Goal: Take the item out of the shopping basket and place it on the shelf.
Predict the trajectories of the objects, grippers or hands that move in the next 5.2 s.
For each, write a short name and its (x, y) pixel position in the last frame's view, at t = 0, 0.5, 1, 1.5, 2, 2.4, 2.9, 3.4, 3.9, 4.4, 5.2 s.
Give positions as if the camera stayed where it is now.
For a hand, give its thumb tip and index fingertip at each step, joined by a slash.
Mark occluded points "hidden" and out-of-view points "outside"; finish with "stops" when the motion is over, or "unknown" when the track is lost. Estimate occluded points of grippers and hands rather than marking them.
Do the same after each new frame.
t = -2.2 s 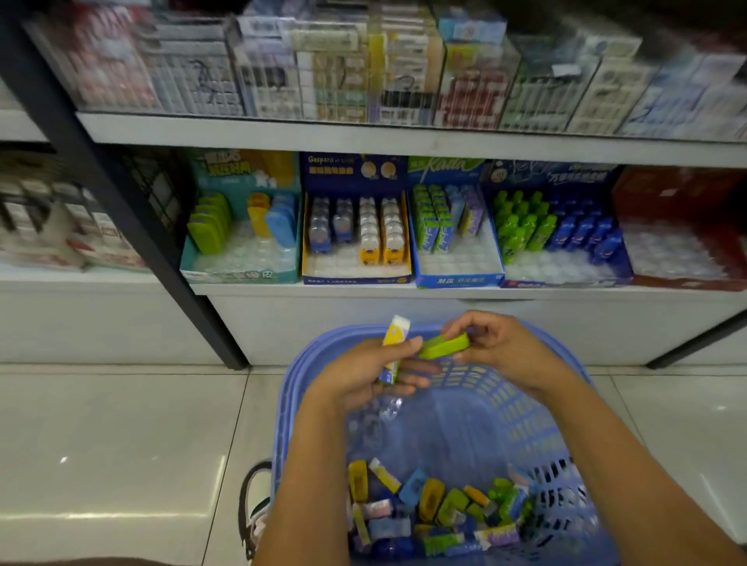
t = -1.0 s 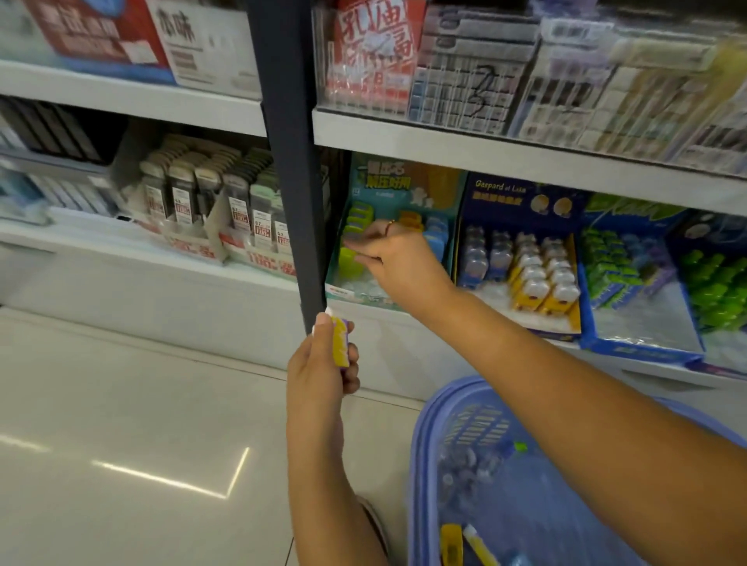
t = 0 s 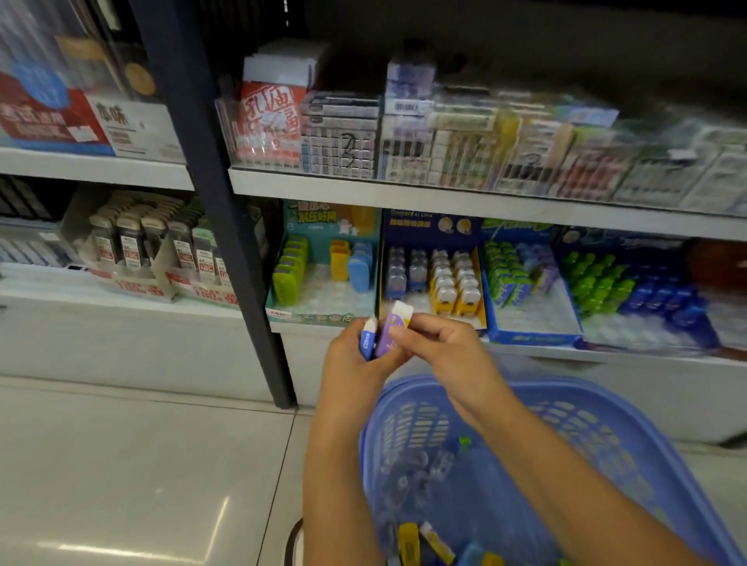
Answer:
purple and yellow Kada eraser: (393, 328) (567, 297) (551, 282) stops
green and blue Kada eraser: (368, 340) (461, 344) (474, 346) (465, 337) (531, 327) (516, 289) (505, 297) stops
yellow eraser with clear cap: hidden hidden hidden hidden hidden hidden hidden hidden hidden (545, 525) (560, 369)
orange case eraser: (500, 565) (500, 565) (500, 565) (500, 565) (500, 565) (500, 565) (500, 565) (500, 565) (503, 553) (505, 543) (453, 374)
left hand: (412, 339)/(398, 338) (450, 306)/(481, 335) (467, 324)/(501, 333) (458, 317)/(483, 316) (518, 337)/(515, 314) (509, 356)/(495, 312) (513, 358)/(496, 315) (495, 537)/(490, 525) (493, 562)/(483, 547) (498, 527)/(498, 547) (482, 356)/(484, 361)
right hand: (394, 325)/(383, 327) (574, 299)/(583, 293) (557, 279)/(553, 269) (550, 278)/(550, 266) (547, 326)/(545, 320) (524, 288)/(523, 278) (506, 296)/(509, 284) outside/(531, 529) outside (542, 550)/(534, 524) (533, 356)/(523, 348)

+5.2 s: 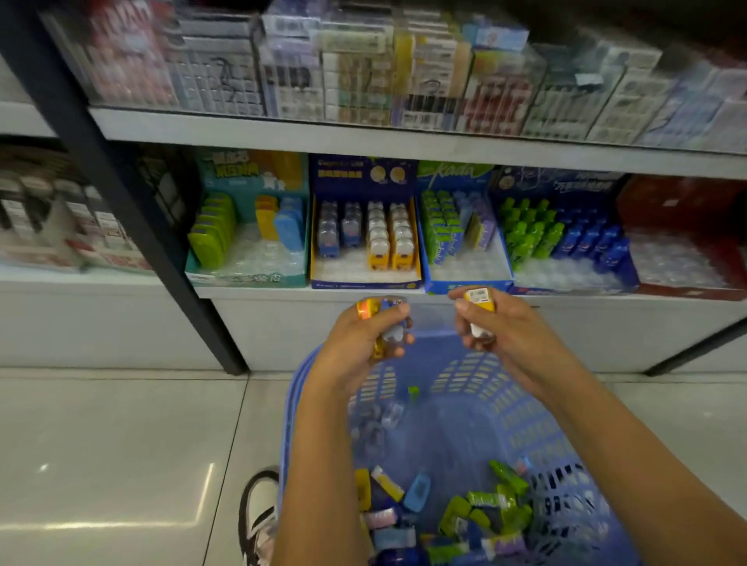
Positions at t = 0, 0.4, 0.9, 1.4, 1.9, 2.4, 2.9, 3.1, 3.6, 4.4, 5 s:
yellow eraser with clear cap: (480, 313) (347, 244) (361, 222) (378, 263) stops
blue eraser with clear cap: (393, 321) (251, 295) (279, 286) (311, 292) (356, 291) (369, 295) (355, 235) (356, 239) (354, 243) hidden hidden
orange case eraser: (371, 324) (211, 309) (227, 297) (266, 301) (308, 293) (307, 283) (291, 296) (291, 301) (289, 291) (253, 224) (262, 229)
left hand: (407, 306)/(408, 310) (242, 279)/(254, 276) (274, 283)/(281, 269) (311, 291)/(307, 269) (356, 297)/(349, 287) (346, 266)/(349, 276) (281, 268)/(320, 277) (297, 273)/(315, 276) (271, 269)/(325, 272) (272, 278)/(267, 262) (272, 278)/(269, 261)
right hand: (455, 302)/(447, 295) (336, 230)/(323, 230) (365, 219)/(362, 206) (380, 261)/(382, 249) (370, 285)/(359, 259) (367, 309)/(342, 279) (356, 233)/(346, 216) (353, 240)/(350, 225) (352, 233)/(352, 225) (258, 224)/(256, 212) (259, 212)/(266, 207)

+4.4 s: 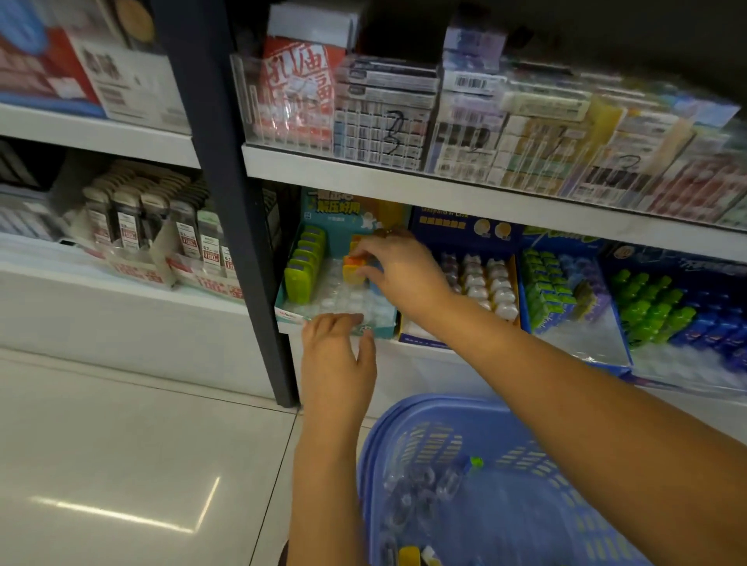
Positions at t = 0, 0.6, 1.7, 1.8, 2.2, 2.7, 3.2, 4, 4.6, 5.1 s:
lime green case eraser: hidden hidden outside outside outside (531, 518) (561, 439) (411, 306) (292, 297) (294, 297)
blue eraser with clear cap: hidden hidden hidden hidden hidden (522, 545) (543, 464) (332, 341) (290, 351) (293, 353)
light blue case eraser: outside outside outside outside outside (503, 536) (527, 490) (323, 373) (280, 380) (283, 383)
left hand: (364, 327)/(358, 308) (364, 328)/(361, 307) outside outside/(471, 561) outside (500, 514)/(500, 526) (551, 438)/(558, 470) (328, 331)/(335, 337) (281, 339)/(280, 343) (284, 350)/(286, 347)
right hand: (356, 267)/(354, 253) (355, 253)/(359, 246) outside outside outside (524, 522)/(545, 541) (554, 434)/(562, 451) (417, 314)/(412, 289) (294, 290)/(287, 264) (317, 289)/(295, 260)

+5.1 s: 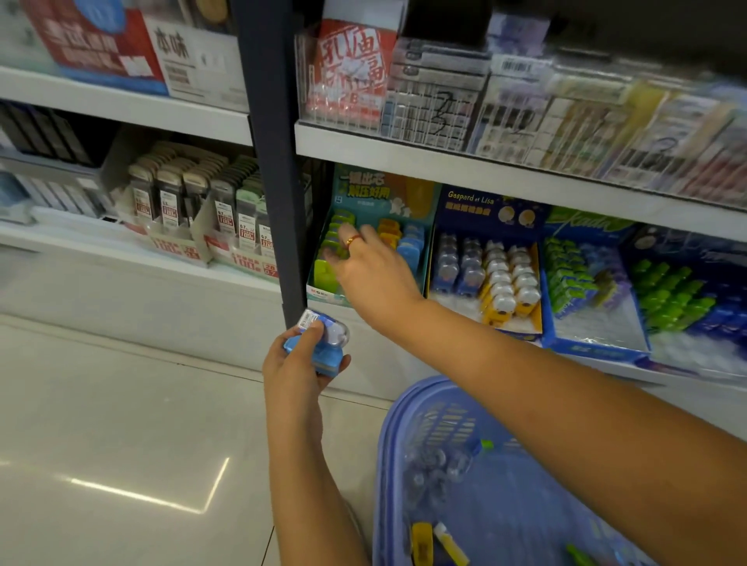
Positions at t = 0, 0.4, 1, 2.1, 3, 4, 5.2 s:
blue eraser with clear cap: (324, 328) (381, 338) (657, 311) (447, 287) stops
light blue case eraser: (315, 355) (360, 362) (519, 372) (407, 336) (420, 257) (407, 269) (407, 269)
left hand: (317, 324)/(317, 322) (367, 316)/(374, 328) (526, 361)/(529, 345) (407, 317)/(410, 303) (424, 309)/(408, 289) (452, 321)/(456, 321) outside
right hand: (348, 268)/(328, 240) (399, 361)/(370, 325) (680, 301)/(679, 295) (450, 276)/(443, 262) (428, 257)/(425, 240) (470, 317)/(461, 303) outside

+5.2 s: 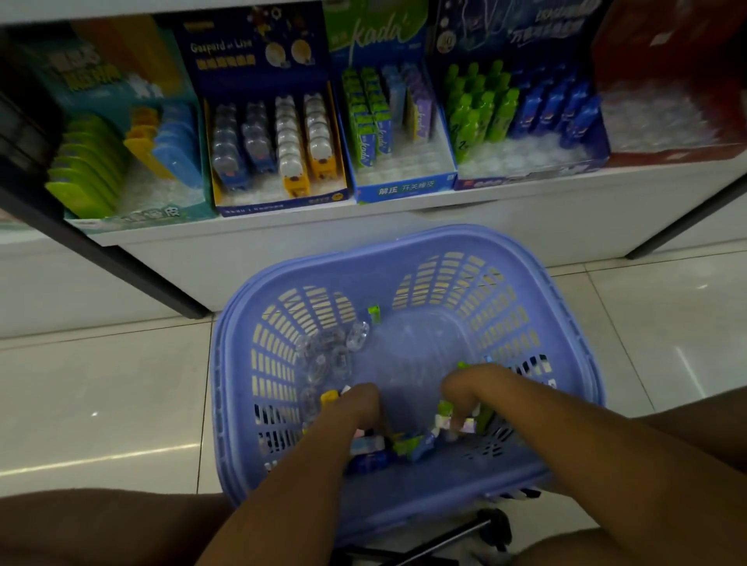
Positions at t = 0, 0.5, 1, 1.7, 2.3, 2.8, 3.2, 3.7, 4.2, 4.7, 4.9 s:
green and blue Kada eraser: (445, 414) (441, 321) (435, 220) (398, 118) (385, 139) stops
purple and yellow Kada eraser: (465, 425) (424, 328) (383, 237) (312, 176) (324, 175) (346, 107) (423, 96) (426, 125) stops
blue eraser with clear cap: (368, 445) (386, 321) (348, 230) (272, 204) (279, 207) (302, 169) (311, 179) (335, 181) (302, 141) (255, 146) (261, 163)
left hand: (386, 428)/(375, 423) (391, 298)/(398, 308) (385, 205)/(373, 216) (309, 155)/(315, 163) (313, 161)/(318, 168) (328, 117)/(335, 122) (312, 129)/(338, 152) (333, 157)/(350, 147) (297, 122)/(291, 98) (262, 241)/(242, 179) (267, 241)/(251, 183)
right hand: (447, 431)/(462, 408) (421, 327)/(424, 329) (404, 209)/(393, 230) (396, 114)/(394, 100) (382, 146)/(382, 131) (375, 101)/(367, 103) (437, 79)/(429, 73) (426, 115)/(419, 107) (313, 150)/(316, 146) (252, 141)/(246, 123) (254, 159)/(252, 145)

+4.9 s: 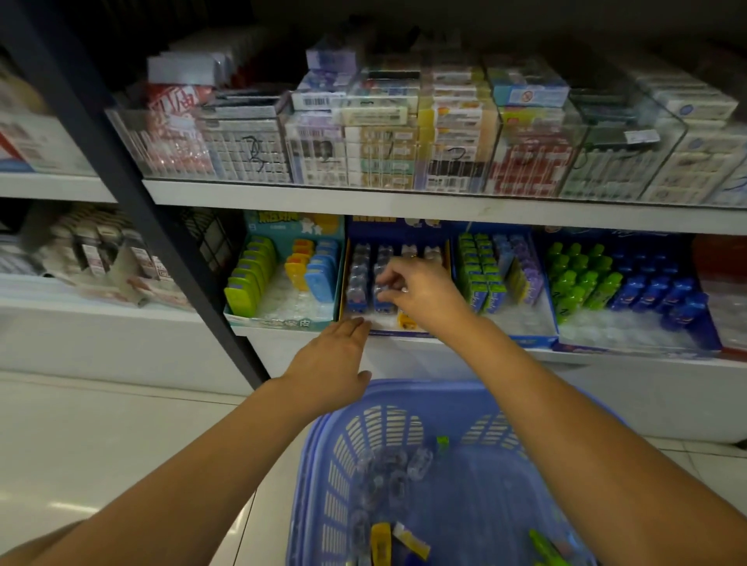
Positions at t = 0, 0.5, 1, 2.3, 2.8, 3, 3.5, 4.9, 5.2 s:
green bottle-shaped eraser: (546, 547) (546, 547) hidden (508, 481) (564, 351) (628, 297) (591, 301) (603, 307) (603, 307)
green and blue Kada eraser: outside outside outside (476, 442) (457, 401) (476, 388) (488, 372) (493, 296) (479, 298)
yellow-edged eraser with white tip: (411, 540) (411, 540) hidden (460, 451) (423, 417) (446, 411) (464, 389) (430, 354) (424, 351)
left hand: (374, 364)/(370, 310) (402, 365)/(403, 340) (415, 558)/(427, 528) (485, 440)/(488, 457) (490, 389)/(485, 400) (497, 367)/(511, 382) (498, 354)/(521, 367) (430, 315)/(466, 335) (427, 320)/(459, 332)
right hand: (379, 293)/(379, 281) (407, 342)/(414, 334) outside/(522, 523) (494, 476)/(484, 468) (556, 355)/(559, 327) (615, 301)/(631, 275) (579, 307)/(589, 285) (497, 294)/(502, 280) (478, 297)/(483, 285)

